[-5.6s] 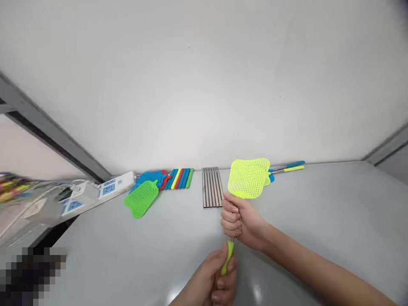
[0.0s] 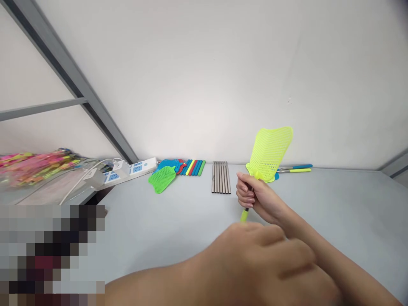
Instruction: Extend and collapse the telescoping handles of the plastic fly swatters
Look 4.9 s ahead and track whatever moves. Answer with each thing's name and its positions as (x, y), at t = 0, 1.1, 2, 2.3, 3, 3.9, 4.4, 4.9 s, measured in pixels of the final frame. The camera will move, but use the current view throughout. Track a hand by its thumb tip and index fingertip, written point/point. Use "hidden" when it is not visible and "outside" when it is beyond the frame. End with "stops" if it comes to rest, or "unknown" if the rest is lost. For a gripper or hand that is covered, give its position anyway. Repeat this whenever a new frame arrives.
neon yellow telescoping fly swatter: (258, 173) (251, 183) (245, 184) (236, 184) (231, 189) stops
left hand: (279, 264)/(269, 265) (234, 220)/(233, 234) (234, 220)/(232, 235) (232, 220)/(236, 235) (232, 217)/(234, 226) (237, 216)/(235, 222) (232, 209)/(234, 219) (235, 210)/(236, 217)
right hand: (239, 173)/(249, 190) (236, 179)/(245, 199) (238, 186)/(241, 195) (236, 185)/(234, 189) (232, 190)/(228, 195) (230, 195)/(225, 202) stops

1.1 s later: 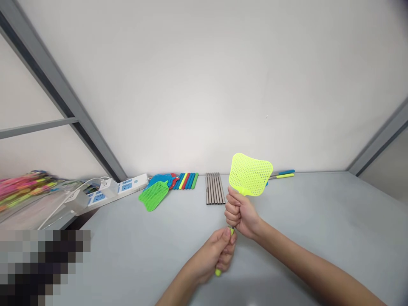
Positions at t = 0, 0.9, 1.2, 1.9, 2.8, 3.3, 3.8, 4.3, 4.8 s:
neon yellow telescoping fly swatter: (244, 190) (239, 192) (230, 193) (226, 198) (223, 200) (226, 199) (225, 201) (224, 203) (218, 206)
left hand: (232, 228)/(231, 243) (231, 229)/(231, 245) (230, 229)/(234, 246) (230, 226)/(232, 236) (234, 225)/(233, 231) (229, 218)/(231, 229) (231, 219)/(233, 227) (231, 221)/(232, 233) (234, 224)/(232, 235)
right hand: (230, 187)/(240, 206) (232, 194)/(236, 203) (231, 194)/(229, 198) (227, 199)/(223, 205) (225, 205)/(222, 213) (227, 203)/(222, 211) (227, 203)/(223, 212) (226, 204)/(220, 213) (222, 208)/(219, 219)

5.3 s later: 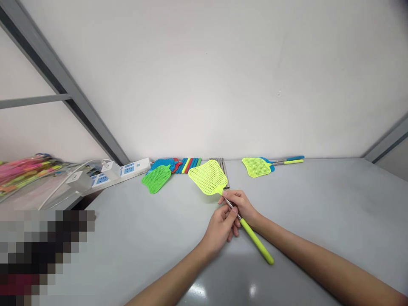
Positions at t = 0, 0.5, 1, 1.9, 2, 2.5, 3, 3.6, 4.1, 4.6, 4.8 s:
neon yellow telescoping fly swatter: (220, 191) (219, 191) (220, 191) (220, 191) (219, 191) (217, 192) (209, 192) (202, 188) (197, 196) (204, 189) (208, 190)
left hand: (239, 207)/(237, 219) (240, 207)/(237, 217) (241, 208)/(237, 220) (240, 209)/(238, 222) (240, 208)/(238, 223) (235, 205)/(238, 225) (227, 200)/(234, 211) (219, 197)/(226, 202) (218, 193)/(224, 201) (196, 187)/(205, 200) (205, 188)/(207, 203)
right hand: (223, 193)/(221, 204) (224, 192)/(222, 204) (223, 192)/(223, 205) (223, 191)/(222, 204) (223, 192)/(222, 204) (222, 192)/(220, 206) (224, 190)/(220, 203) (222, 202)/(218, 189) (231, 194)/(220, 189) (236, 186)/(228, 187) (236, 184)/(230, 188)

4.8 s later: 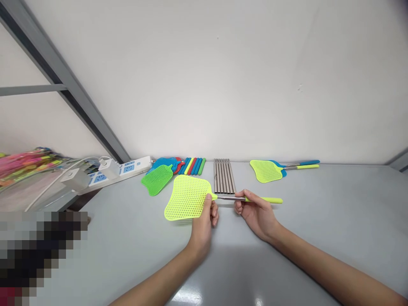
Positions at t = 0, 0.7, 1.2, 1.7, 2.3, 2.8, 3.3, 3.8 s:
neon yellow telescoping fly swatter: (213, 196) (224, 201) (218, 206) stops
left hand: (210, 195)/(212, 212) (224, 202)/(227, 222) (230, 204)/(233, 224) (228, 202)/(226, 221) (227, 203)/(224, 230) (226, 202)/(226, 230) (226, 202)/(226, 227) (211, 201)/(225, 224)
right hand: (245, 191)/(239, 196) (235, 198)/(236, 216) (232, 202)/(235, 225) (229, 205)/(236, 225) (229, 206)/(240, 220) (230, 206)/(241, 218) (230, 204)/(241, 219) (229, 203)/(231, 223)

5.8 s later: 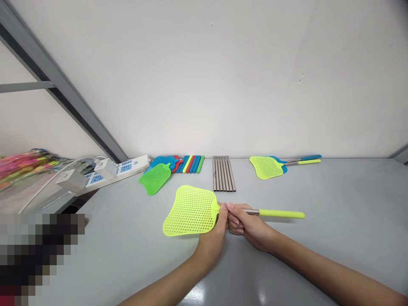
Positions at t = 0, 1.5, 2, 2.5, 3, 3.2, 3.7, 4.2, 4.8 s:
left hand: (226, 206)/(228, 217) (225, 202)/(225, 219) (225, 202)/(226, 221) (224, 202)/(221, 222) (223, 202)/(220, 222) (224, 201)/(220, 220) (222, 200)/(222, 218) (219, 201)/(225, 217) (222, 202)/(227, 218)

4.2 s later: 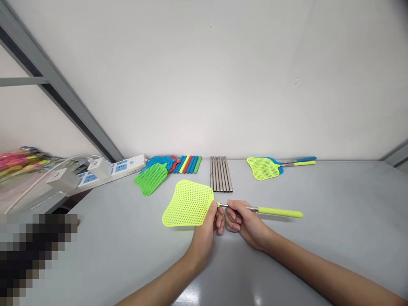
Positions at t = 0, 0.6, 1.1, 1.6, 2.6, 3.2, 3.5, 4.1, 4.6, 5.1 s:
neon yellow telescoping fly swatter: (212, 202) (213, 203) (216, 204) (214, 209) (211, 215) (208, 212) (205, 211) (204, 205) (201, 205) (205, 209)
left hand: (216, 201)/(222, 217) (219, 203)/(224, 218) (223, 206)/(227, 226) (226, 207)/(228, 229) unknown
right hand: (228, 201)/(238, 221) (228, 202)/(239, 221) (229, 202)/(241, 222) (229, 201)/(238, 225) (226, 208)/(238, 223) (228, 204)/(240, 221) (226, 205)/(239, 222) (229, 198)/(233, 220) (235, 202)/(231, 217) (231, 206)/(225, 205)

